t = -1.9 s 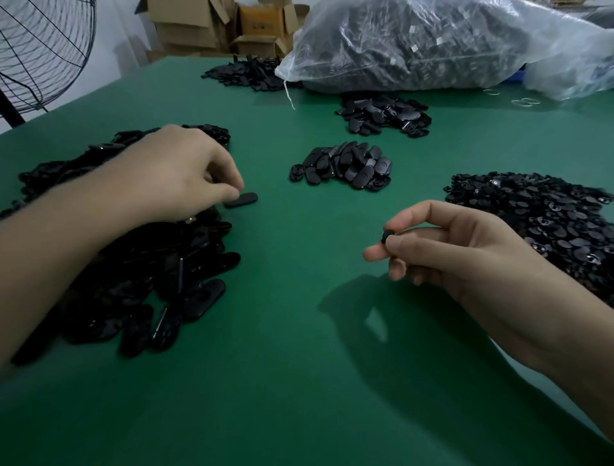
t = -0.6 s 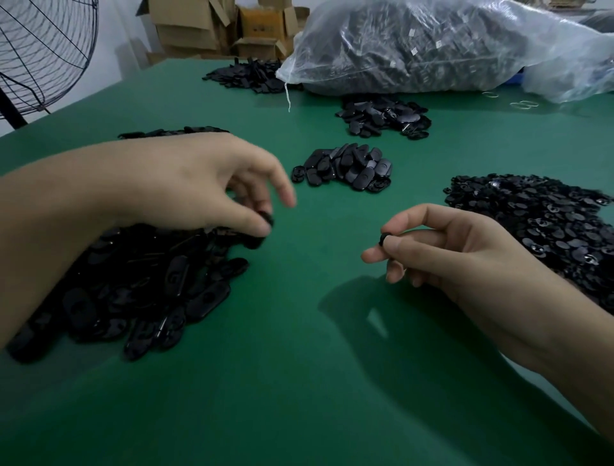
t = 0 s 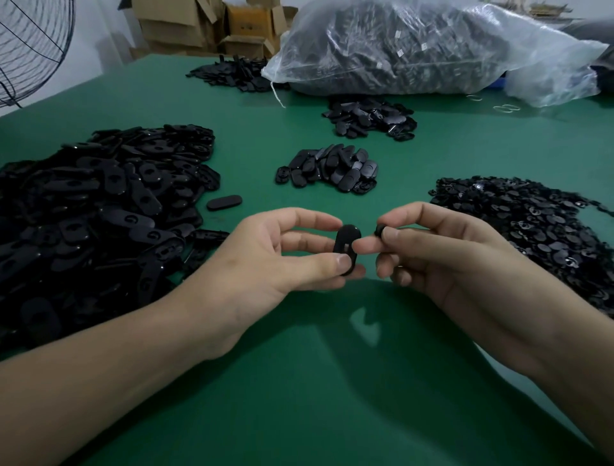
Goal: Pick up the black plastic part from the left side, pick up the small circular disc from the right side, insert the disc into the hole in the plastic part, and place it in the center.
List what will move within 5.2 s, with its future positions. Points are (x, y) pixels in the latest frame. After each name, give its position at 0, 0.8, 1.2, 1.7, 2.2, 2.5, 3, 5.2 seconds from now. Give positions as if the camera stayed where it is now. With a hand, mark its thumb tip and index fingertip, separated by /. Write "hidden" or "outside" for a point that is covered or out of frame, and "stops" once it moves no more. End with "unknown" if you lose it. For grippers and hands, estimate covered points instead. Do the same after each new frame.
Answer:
black oval plastic part: (346, 248) (357, 225) (357, 223) (356, 222) (360, 231) (361, 235) (355, 236) (360, 240)
small black disc: (381, 232) (381, 226) (378, 226) (377, 225) (367, 233) hidden hidden hidden
left hand: (345, 266)/(339, 228) (345, 251)/(355, 213) (342, 247)/(351, 217) (341, 243)/(355, 214) (353, 260)/(359, 230) (356, 261)/(362, 232) (349, 244)/(354, 230) unknown
right hand: (391, 237)/(380, 228) (391, 233)/(376, 228) (385, 237)/(370, 229) (386, 240)/(376, 229) (378, 243)/(370, 243) (369, 240)/(373, 241) (370, 244)/(364, 242) (377, 261)/(373, 251)

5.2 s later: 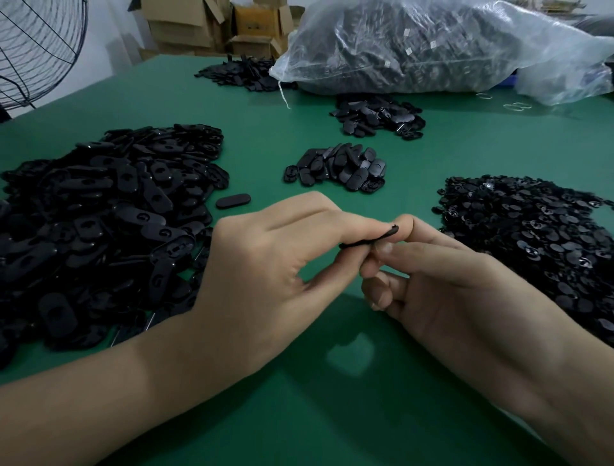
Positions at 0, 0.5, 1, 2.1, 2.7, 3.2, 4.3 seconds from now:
black oval plastic part: (370, 238) (388, 239) (366, 239) (349, 190) hidden hidden hidden
black oval plastic part: hidden hidden hidden hidden hidden (234, 227) (347, 240)
right hand: (388, 258)/(384, 249) (379, 263)/(380, 250) (374, 260)/(371, 252) (394, 218)/(391, 212) (390, 229)/(391, 219) (382, 241)/(381, 237) (437, 226)/(443, 205)

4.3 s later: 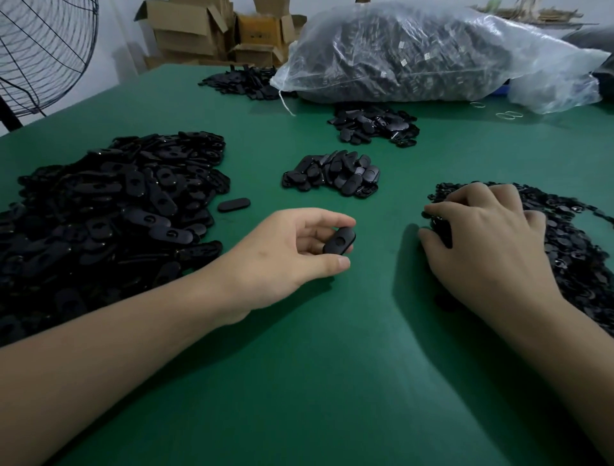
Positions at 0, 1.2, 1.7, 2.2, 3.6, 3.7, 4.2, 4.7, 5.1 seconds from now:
black oval plastic part: (340, 241) (342, 244) (344, 246) (345, 241) (350, 239) (350, 240) (353, 235) (351, 223) (354, 216)
small black disc: hidden (404, 232) (398, 233) (363, 228) (359, 240) hidden hidden hidden hidden
left hand: (343, 265)/(353, 226) (352, 265)/(356, 227) (350, 271)/(358, 228) (354, 269)/(361, 217) (351, 266)/(351, 235) (352, 267)/(351, 238) (353, 256)/(358, 233) (341, 232)/(354, 220) (346, 230)/(351, 198)
right hand: (424, 230)/(431, 210) (409, 228)/(411, 226) (402, 233)/(400, 226) (375, 231)/(371, 233) (360, 242)/(363, 248) (360, 241)/(361, 246) (360, 244)/(361, 248) (366, 232)/(350, 224) (365, 231)/(366, 224)

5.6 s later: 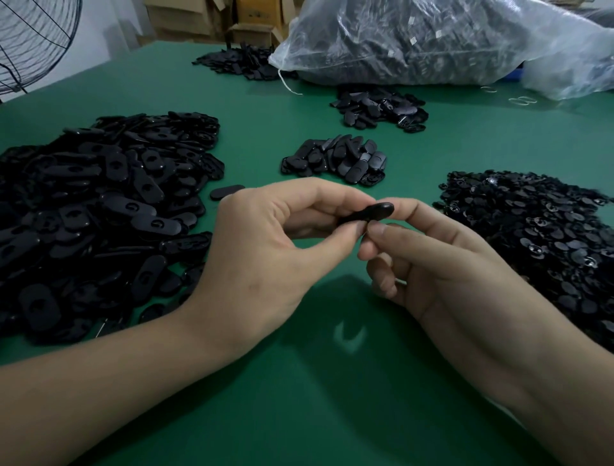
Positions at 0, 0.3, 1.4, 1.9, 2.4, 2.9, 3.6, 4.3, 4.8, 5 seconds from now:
black oval plastic part: (368, 213) (370, 215) (370, 225) (362, 220) (341, 159) hidden hidden hidden hidden hidden
black oval plastic part: hidden hidden hidden hidden (213, 268) (213, 268) (283, 249) (363, 227) (349, 238) (350, 231)
small black disc: hidden hidden hidden hidden hidden hidden (431, 240) (410, 209) (386, 225) (385, 224)
left hand: (358, 227)/(370, 204) (357, 228)/(370, 205) (356, 218)/(368, 210) (357, 237)/(371, 206) (356, 186)/(353, 141) (347, 142)/(333, 117) (222, 286)/(222, 253) (356, 212)/(365, 204) (348, 255)/(349, 217) (358, 256)/(363, 204)
right hand: (370, 236)/(365, 220) (377, 239)/(365, 220) (376, 247)/(384, 228) (373, 223)/(371, 236) (399, 219)/(404, 200) (426, 230)/(435, 209) (436, 233)/(446, 232) (417, 200)/(413, 213) (399, 234)/(391, 223) (402, 235)/(389, 215)

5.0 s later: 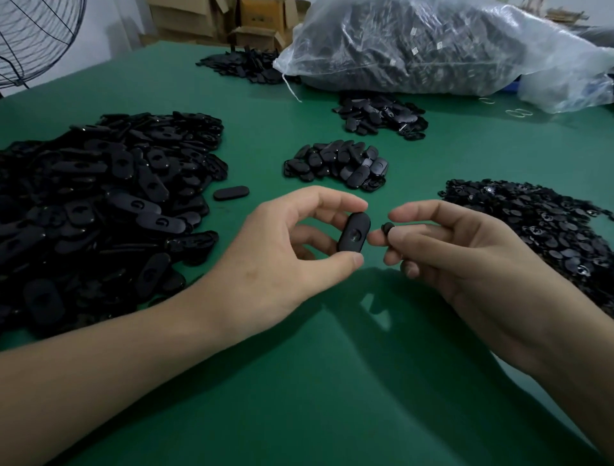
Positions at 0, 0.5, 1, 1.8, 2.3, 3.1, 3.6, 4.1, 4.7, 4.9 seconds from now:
black oval plastic part: (354, 234) (362, 225) (365, 230) (367, 242) (363, 237) (370, 227) (373, 235) (371, 232) (369, 233) (378, 234)
left hand: (360, 259)/(367, 209) (365, 249)/(378, 191) (367, 253)/(383, 197) (368, 266)/(376, 232) (356, 242)/(365, 222) (359, 246)/(371, 223) (357, 225)/(367, 218) (358, 227)/(372, 221) (362, 246)/(372, 207) (376, 268)/(391, 202)
right hand: (405, 239)/(391, 220) (408, 240)/(391, 223) (381, 241)/(384, 234) (386, 247)/(381, 251) (374, 243)/(365, 239) (373, 254)/(367, 247) (381, 259)/(387, 245) (372, 257)/(383, 246) (378, 233)/(377, 251) (391, 222)/(382, 245)

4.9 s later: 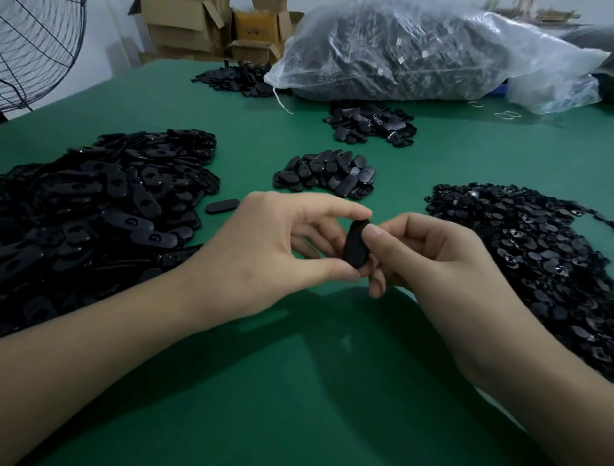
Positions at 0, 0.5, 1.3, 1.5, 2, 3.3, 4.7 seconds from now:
black oval plastic part: (357, 243) (326, 161) hidden hidden hidden hidden hidden
black oval plastic part: hidden hidden hidden (205, 253) (239, 230) (344, 245) (351, 247)
small black disc: hidden hidden (406, 255) (406, 255) (396, 255) (374, 233) (358, 245)
left hand: (357, 275)/(371, 211) (341, 172)/(331, 146) (215, 258)/(209, 243) (194, 275)/(200, 245) (240, 252)/(242, 228) (334, 264)/(355, 235) (344, 268)/(353, 254)
right hand: (371, 230)/(363, 253) (405, 238)/(391, 233) (424, 244)/(407, 246) (416, 246)/(406, 239) (402, 246)/(397, 246) (386, 239)/(370, 227) (366, 252)/(362, 255)

